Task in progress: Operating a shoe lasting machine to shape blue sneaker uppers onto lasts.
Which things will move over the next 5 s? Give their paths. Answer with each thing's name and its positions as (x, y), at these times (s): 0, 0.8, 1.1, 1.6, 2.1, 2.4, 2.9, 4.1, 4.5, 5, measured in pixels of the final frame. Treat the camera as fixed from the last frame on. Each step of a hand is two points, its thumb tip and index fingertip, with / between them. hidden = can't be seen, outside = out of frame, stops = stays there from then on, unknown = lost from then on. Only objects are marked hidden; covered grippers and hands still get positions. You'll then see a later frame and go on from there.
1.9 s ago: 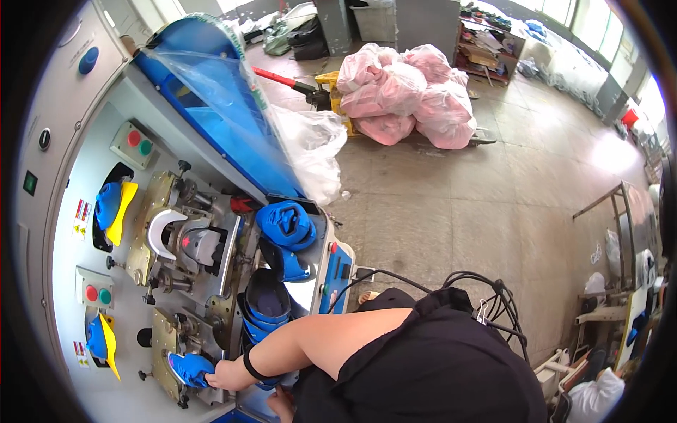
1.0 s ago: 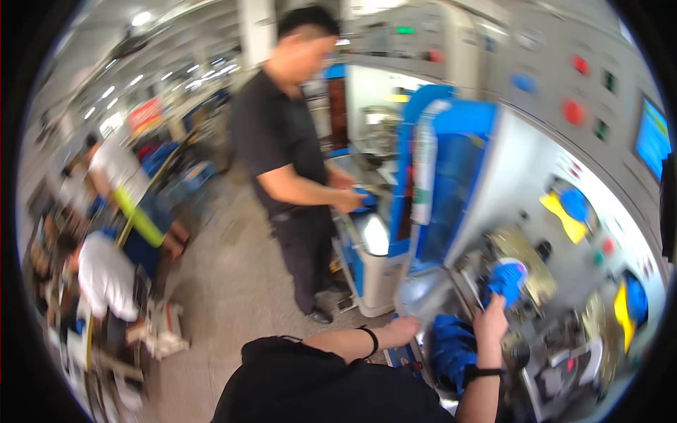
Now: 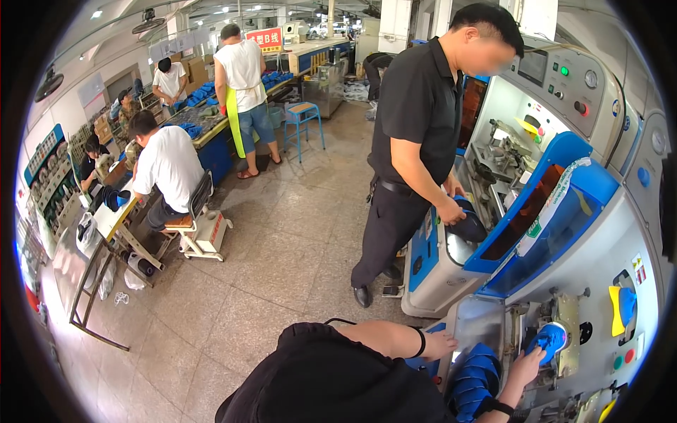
blue sneaker upper: (548, 343) (548, 343) (548, 343) (548, 343) (548, 343) (548, 343) (496, 317) (480, 320) (494, 315) (494, 315)
blue sneaker upper: (626, 305) (626, 305) (626, 305) (626, 305) (626, 305) (626, 305) (626, 305) (626, 305) (629, 310) (552, 332)
left hand: (424, 359)/(457, 346) (429, 350)/(450, 342) (419, 359)/(446, 344) (449, 376)/(447, 369) (451, 375)/(443, 377) (453, 368)/(443, 368) (493, 317)/(480, 319) (466, 317)/(471, 301) (508, 334)/(509, 331) (525, 328)/(525, 339)
right hand: (525, 353)/(538, 350) (518, 356)/(530, 348) (524, 383)/(536, 378) (463, 406)/(470, 414) (454, 403)/(463, 409) (466, 403)/(468, 413) (493, 382)/(493, 390) (537, 351)/(537, 344) (630, 307)/(633, 312) (524, 337)/(533, 340)

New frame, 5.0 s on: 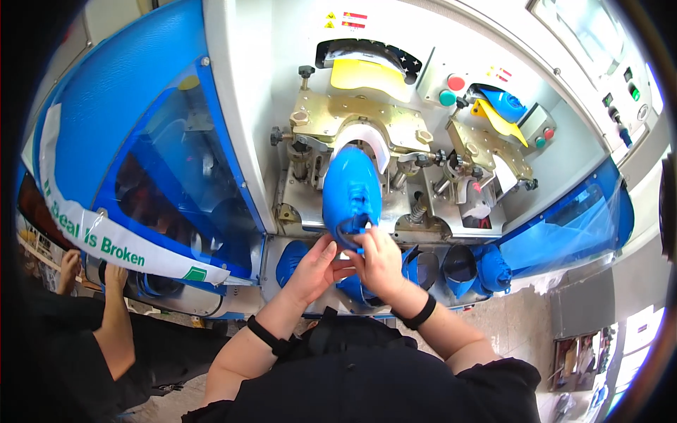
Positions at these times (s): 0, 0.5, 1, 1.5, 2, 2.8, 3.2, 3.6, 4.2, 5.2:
blue sneaker upper: hidden hidden hidden hidden hidden (434, 265) (403, 229) (367, 187) (374, 60) (374, 60)
left hand: (334, 243)/(346, 235) (336, 212)/(348, 213) (337, 210)/(347, 211) (335, 207)/(347, 215) (334, 209)/(347, 218) (341, 240)/(360, 257) (385, 243)/(397, 229) (332, 231)/(347, 207) (309, 256)/(325, 241) (414, 267)/(425, 263)
right hand: (349, 246)/(358, 234) (345, 223)/(357, 192) (341, 215)/(345, 192) outside/(399, 408) (499, 388)/(494, 380) (444, 274)/(442, 275) (449, 282)/(455, 260) (420, 251)/(413, 237) (416, 94)/(419, 83) (511, 114)/(514, 112)

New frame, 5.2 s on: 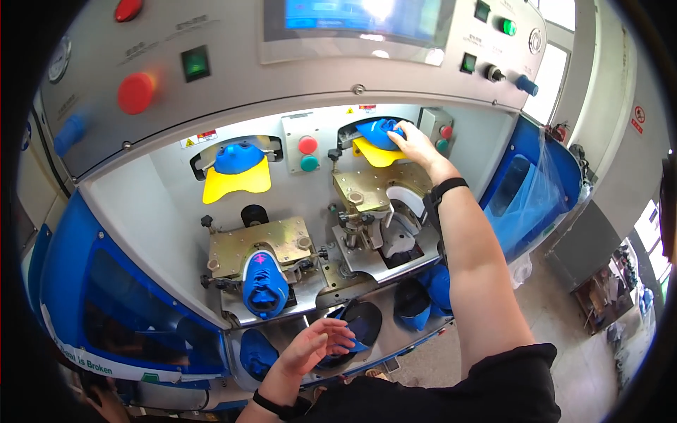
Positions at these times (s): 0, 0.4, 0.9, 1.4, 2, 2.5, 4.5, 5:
blue sneaker upper: (382, 133) (406, 235) (399, 241) (393, 238) (393, 233) (393, 237) (399, 240) (399, 240)
blue sneaker upper: hidden hidden hidden hidden hidden hidden (385, 248) (371, 129)
left hand: (325, 335)/(344, 324) (389, 299)/(393, 292) (393, 261)/(396, 265) (389, 260)/(392, 266) (391, 258)/(394, 267) (390, 259)/(391, 268) (338, 288)/(352, 278) (306, 325)/(317, 318)
right hand: (391, 135)/(397, 130) (414, 273)/(421, 264) (408, 255)/(411, 239) (393, 251)/(389, 239) (393, 249)/(389, 239) (391, 250)/(388, 239) (419, 257)/(427, 252) (391, 132)/(394, 122)

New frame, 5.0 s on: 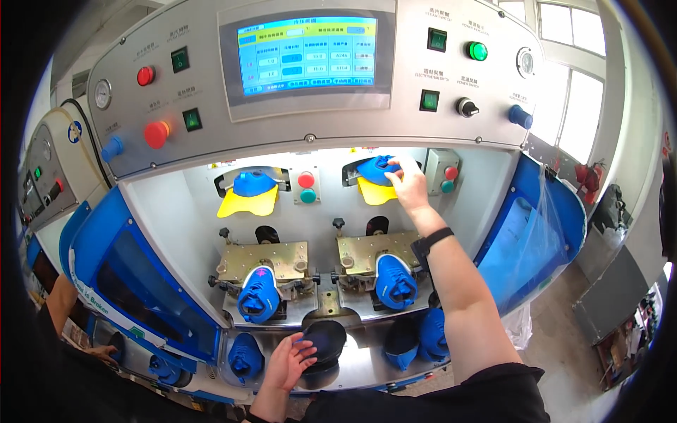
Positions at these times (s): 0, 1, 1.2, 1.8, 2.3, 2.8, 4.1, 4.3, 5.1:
blue sneaker upper: (402, 344) (402, 344) (402, 344) (402, 344) (402, 344) (373, 354) (244, 355) stops
nested stack of blue sneaker uppers: (320, 345) (320, 345) (314, 351) (325, 354) (322, 357) (313, 357) (313, 357) (313, 357) (328, 357)
left hand: (286, 338)/(300, 335) (277, 354)/(261, 346) (306, 372)/(285, 352) (302, 374)/(292, 361) (305, 367)/(284, 343) (345, 375)/(348, 367) (251, 368)/(228, 348) (254, 370)/(227, 347) (311, 375)/(298, 350)
right hand: (393, 172)/(396, 163) (335, 338)/(335, 335) (304, 353)/(313, 348) (314, 371)/(328, 362) (373, 364)/(377, 351) (401, 364)/(389, 364) (285, 376)/(285, 370) (307, 369)/(306, 365) (333, 363)/(344, 361)

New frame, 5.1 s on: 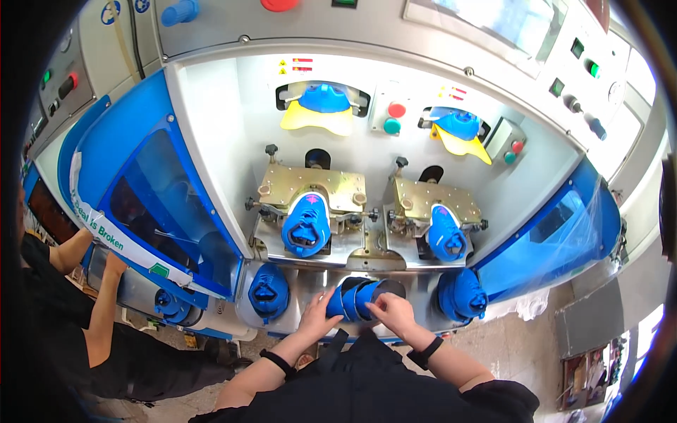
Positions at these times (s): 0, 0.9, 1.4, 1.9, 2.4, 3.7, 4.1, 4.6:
blue sneaker upper: (307, 225) (310, 223) (312, 222) (311, 222) (317, 243) (467, 284) (478, 288) (478, 288)
left hand: (339, 316)/(332, 288) (301, 243)/(306, 249) (300, 242)/(304, 250) (300, 242)/(305, 251) (325, 275)/(317, 263) (362, 290)/(364, 291) (365, 284)/(364, 280) (291, 281)/(294, 277)
right hand: (369, 305)/(378, 304) (316, 276)/(315, 248) (317, 279)/(316, 249) unknown

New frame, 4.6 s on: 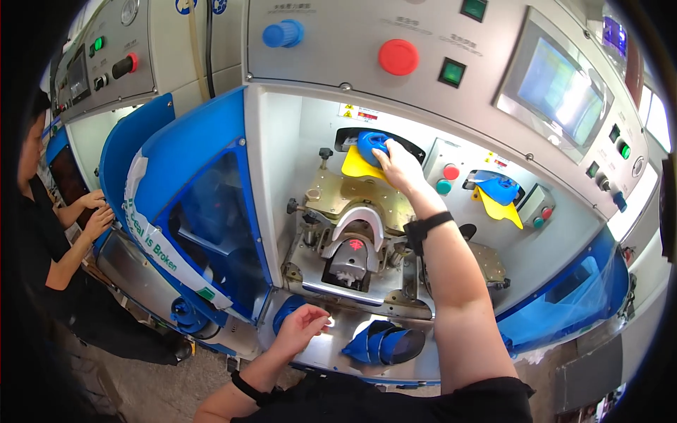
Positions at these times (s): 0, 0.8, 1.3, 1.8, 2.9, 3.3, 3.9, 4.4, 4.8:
blue sneaker upper: (472, 287) (472, 287) (472, 287) (472, 287) (472, 287) (472, 287) (472, 287) (420, 360) (433, 346)
blue sneaker upper: (373, 147) (347, 262) (348, 260) (347, 260) (354, 262) stops
blue sneaker upper: hidden hidden hidden hidden (395, 343) (405, 332) (358, 293) (367, 302) (383, 295)
left hand: (325, 319)/(327, 316) (333, 283)/(341, 284) (332, 284)/(339, 285) (330, 283)/(338, 285) (321, 284)/(334, 293) (375, 325)/(380, 347) (341, 300)/(347, 291) (350, 305)/(357, 294) (366, 302)/(371, 289)
right hand: (376, 156)/(386, 150) (340, 293)/(347, 275) (338, 286)/(339, 267) (334, 285)/(339, 265) (408, 330)/(409, 337) (409, 346)/(403, 343) (402, 348)/(415, 328) (432, 351)/(437, 345) (398, 353)/(404, 339)

